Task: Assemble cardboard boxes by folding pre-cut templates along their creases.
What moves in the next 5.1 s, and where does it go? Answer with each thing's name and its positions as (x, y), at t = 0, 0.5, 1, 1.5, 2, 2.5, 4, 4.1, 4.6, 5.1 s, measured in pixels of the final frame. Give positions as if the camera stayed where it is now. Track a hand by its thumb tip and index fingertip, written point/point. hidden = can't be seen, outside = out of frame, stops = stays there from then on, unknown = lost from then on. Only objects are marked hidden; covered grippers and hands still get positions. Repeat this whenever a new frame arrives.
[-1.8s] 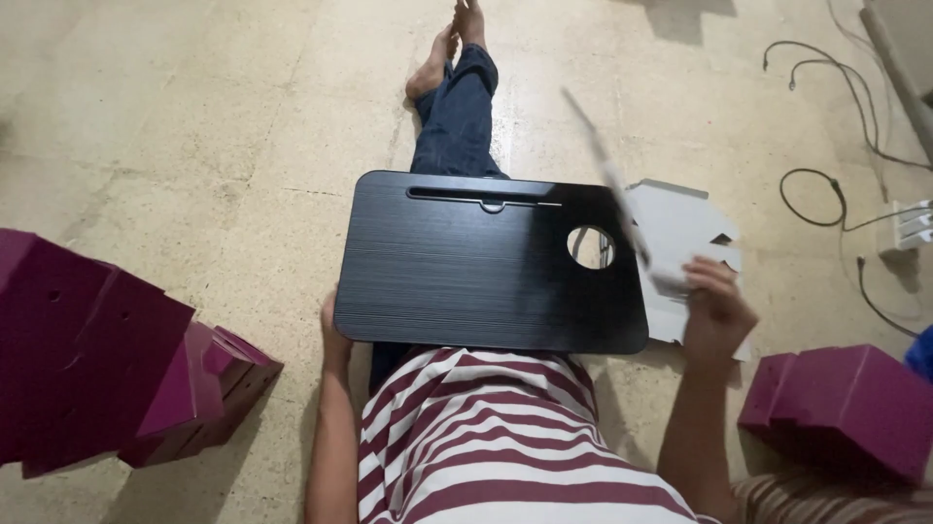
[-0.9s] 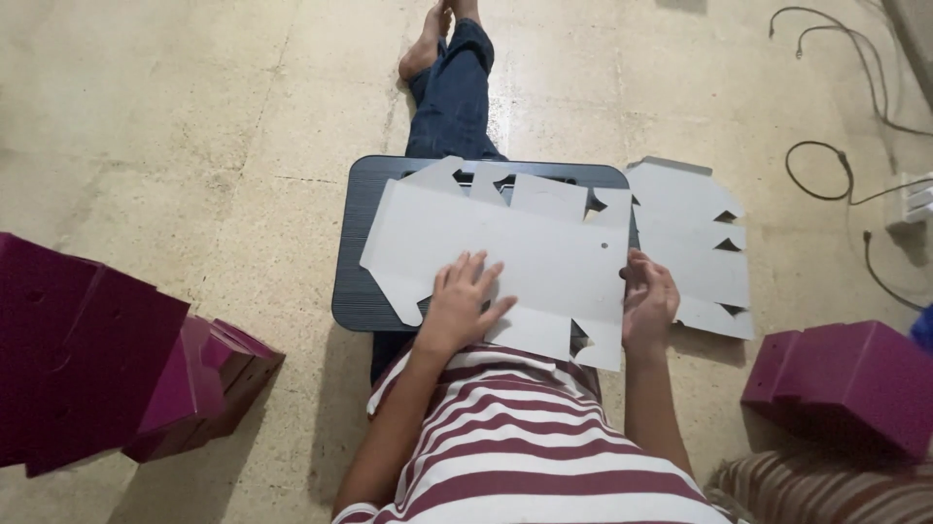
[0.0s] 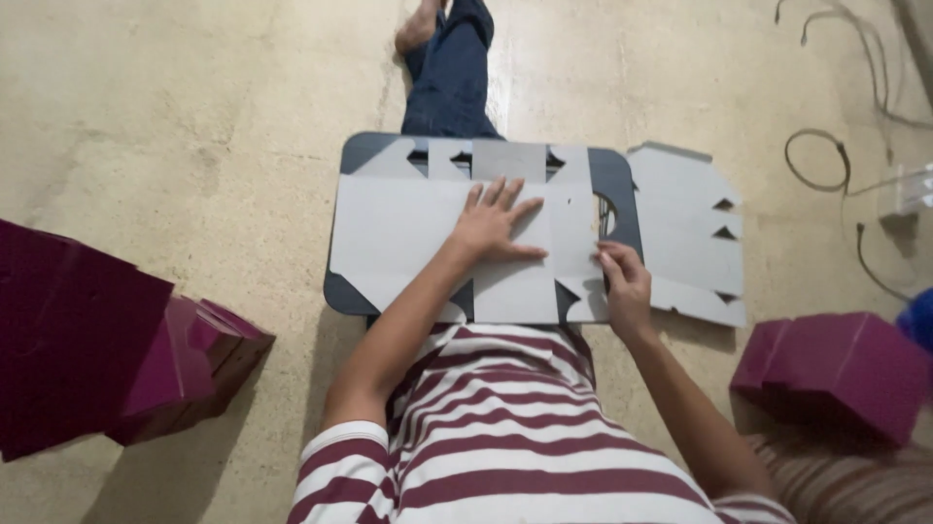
white and magenta cardboard box template: (466, 233) (456, 230) (445, 232) (441, 231) stops
left hand: (545, 259)/(541, 201) (540, 231)/(540, 197) (536, 243)/(535, 199) (535, 238)/(538, 203) (534, 236)/(537, 201) stops
right hand: (605, 256)/(598, 258) (589, 264)/(575, 240) (538, 290)/(532, 275) (545, 277)/(551, 277) (541, 228)/(547, 232) (540, 186)/(546, 191) (545, 236)/(551, 239) (542, 229)/(547, 231) (535, 200)/(545, 204) (537, 175)/(543, 177)

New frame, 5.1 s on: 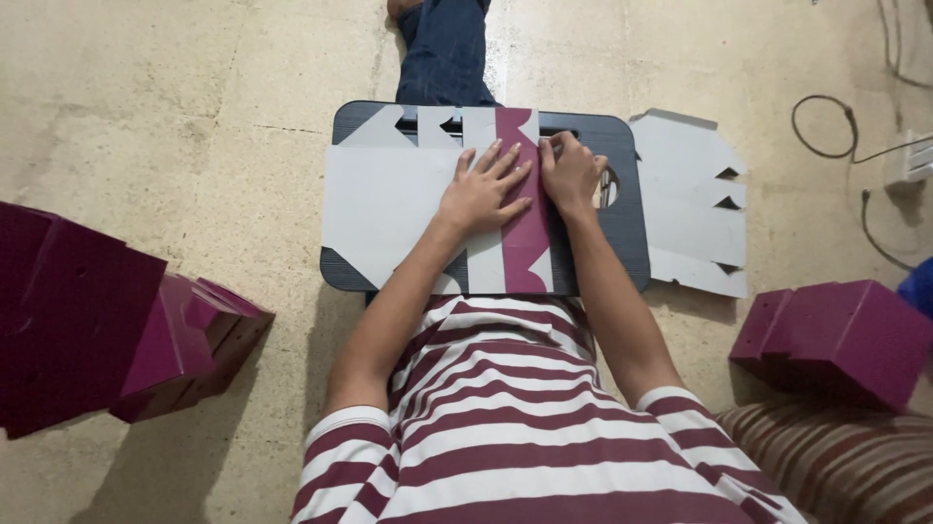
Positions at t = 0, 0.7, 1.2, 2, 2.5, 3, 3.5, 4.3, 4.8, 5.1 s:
white and magenta cardboard box template: (437, 199) (439, 201) (441, 202) (441, 202) (488, 197) (492, 203) (477, 206) (460, 200) stops
left hand: (532, 202)/(533, 166) (533, 203)/(537, 170) (528, 208)/(534, 174) (535, 203)/(535, 165) (570, 171)/(558, 112) (566, 167)/(551, 141) (490, 178)/(490, 167) (502, 208)/(500, 175) stops
right hand: (541, 141)/(547, 143) (544, 180)/(543, 161) (532, 169)/(538, 161) (570, 151)/(571, 146) (558, 173)/(560, 154) (545, 169)/(547, 143) (514, 195)/(521, 145) (508, 193)/(499, 164) (516, 238)/(510, 228) (513, 242)/(514, 234)

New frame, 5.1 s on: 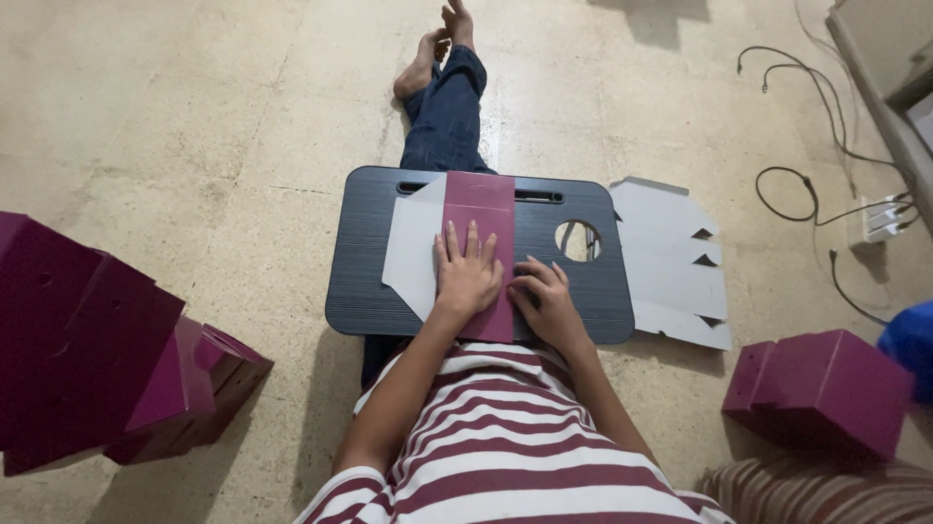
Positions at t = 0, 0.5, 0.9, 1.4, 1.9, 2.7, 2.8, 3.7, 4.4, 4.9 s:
right hand: (509, 293)/(510, 285) (510, 291)/(515, 291) (511, 297)/(516, 296) (512, 278)/(517, 278) (517, 256)/(522, 256) (506, 265)/(511, 266) (507, 262)/(511, 266) (500, 230)/(504, 235) (498, 207)/(505, 212) (507, 268)/(516, 272)

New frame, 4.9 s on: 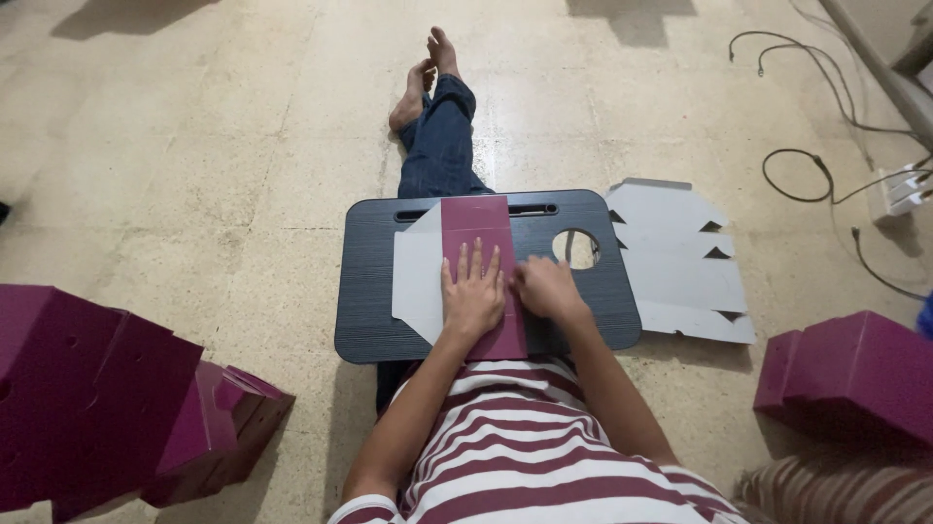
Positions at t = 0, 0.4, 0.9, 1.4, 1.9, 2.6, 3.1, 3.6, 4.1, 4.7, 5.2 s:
white and magenta cardboard box template: (462, 277) (463, 275) (465, 276) (476, 276) (501, 276) (509, 274) (503, 278) stops
left hand: (500, 274)/(499, 249) (503, 272)/(500, 248) (478, 273)/(445, 260) (526, 274)/(533, 244) (525, 288)/(526, 267) (430, 272)/(420, 257) (521, 314)/(528, 288) (516, 314)/(524, 298) (528, 327)/(526, 307) (522, 322)/(519, 315) (531, 319)/(526, 314)
right hand: (509, 280)/(520, 282) (520, 326)/(524, 325) (519, 325)/(519, 303) (544, 315)/(534, 289) (635, 292)/(591, 261) (608, 279)/(594, 255) (538, 315)/(552, 268) (515, 329)/(514, 290) (550, 309)/(552, 280) (521, 321)/(514, 301) (487, 260)/(483, 237)

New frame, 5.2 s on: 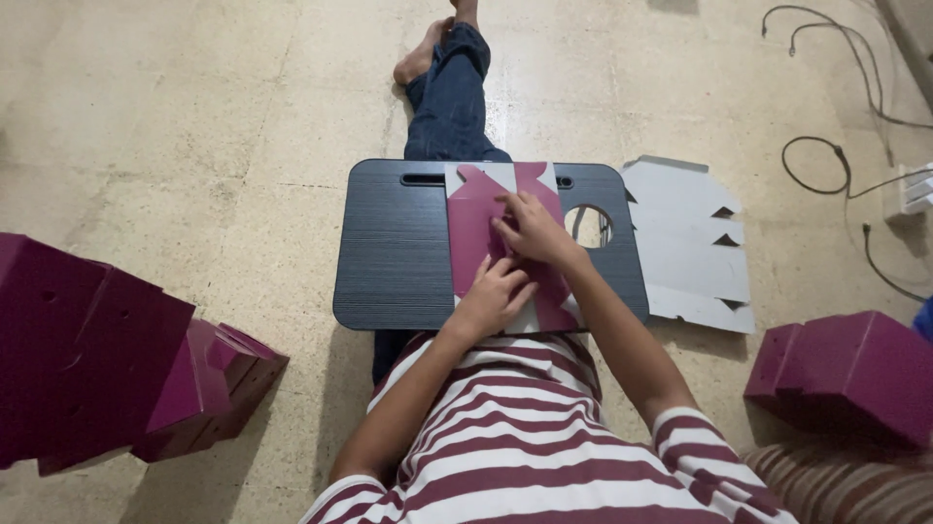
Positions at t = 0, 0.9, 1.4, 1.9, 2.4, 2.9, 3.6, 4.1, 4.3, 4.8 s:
white and magenta cardboard box template: (507, 246) (513, 240) (509, 240) (510, 240) (509, 239) (507, 238) (506, 237) (502, 233) (516, 231) (524, 226)
left hand: (537, 290)/(531, 285) (457, 185)/(450, 190) (452, 193)/(451, 198) (453, 199)/(454, 205) (452, 208)/(453, 214) (454, 254)/(455, 262) (501, 296)/(481, 247) (502, 299)/(473, 241) (493, 287)/(470, 241) (499, 282)/(463, 227)
right hand: (495, 226)/(492, 201) (493, 214)/(493, 197) (492, 213)/(492, 201) (492, 214)/(492, 201) (492, 210)/(492, 199) (491, 207)/(492, 195) (493, 195)/(495, 188) (514, 245)/(514, 219) (564, 244)/(558, 219) (599, 247)/(594, 235)

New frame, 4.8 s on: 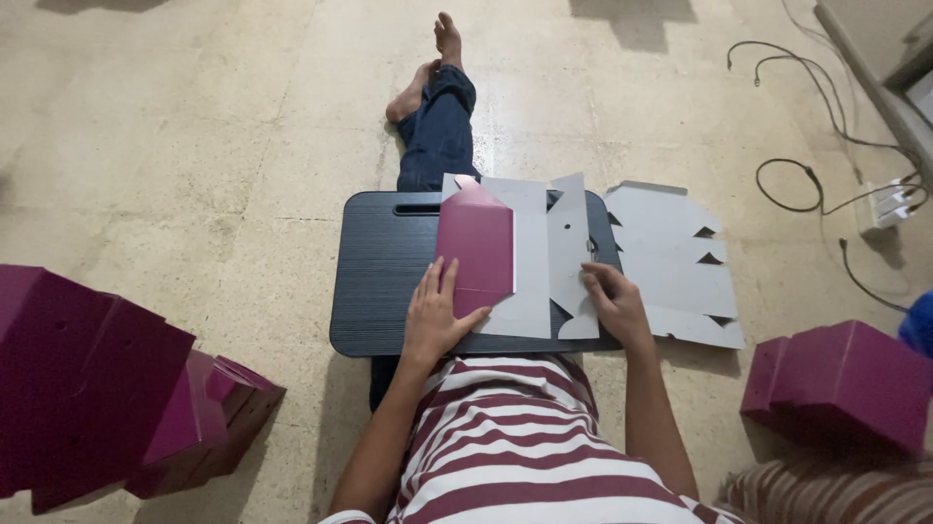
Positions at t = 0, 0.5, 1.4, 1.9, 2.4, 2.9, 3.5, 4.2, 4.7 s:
white and magenta cardboard box template: (515, 258) (479, 256) (450, 237) (449, 232) (442, 241) (443, 238) (439, 242) stops
left hand: (493, 313)/(457, 261) (382, 275)/(388, 261) (345, 314)/(391, 281) (381, 296)/(415, 260) (528, 268)/(518, 250) (511, 271)/(516, 284) (507, 269)/(518, 296) (518, 263)/(522, 291) (503, 264)/(516, 293)
right hand: (587, 276)/(582, 264) (573, 302)/(567, 275) (554, 241)/(552, 243) (558, 261)/(572, 243) (541, 272)/(542, 263) (533, 280)/(523, 298) (527, 282)/(523, 300) (523, 286)/(518, 316) (530, 280)/(523, 313)

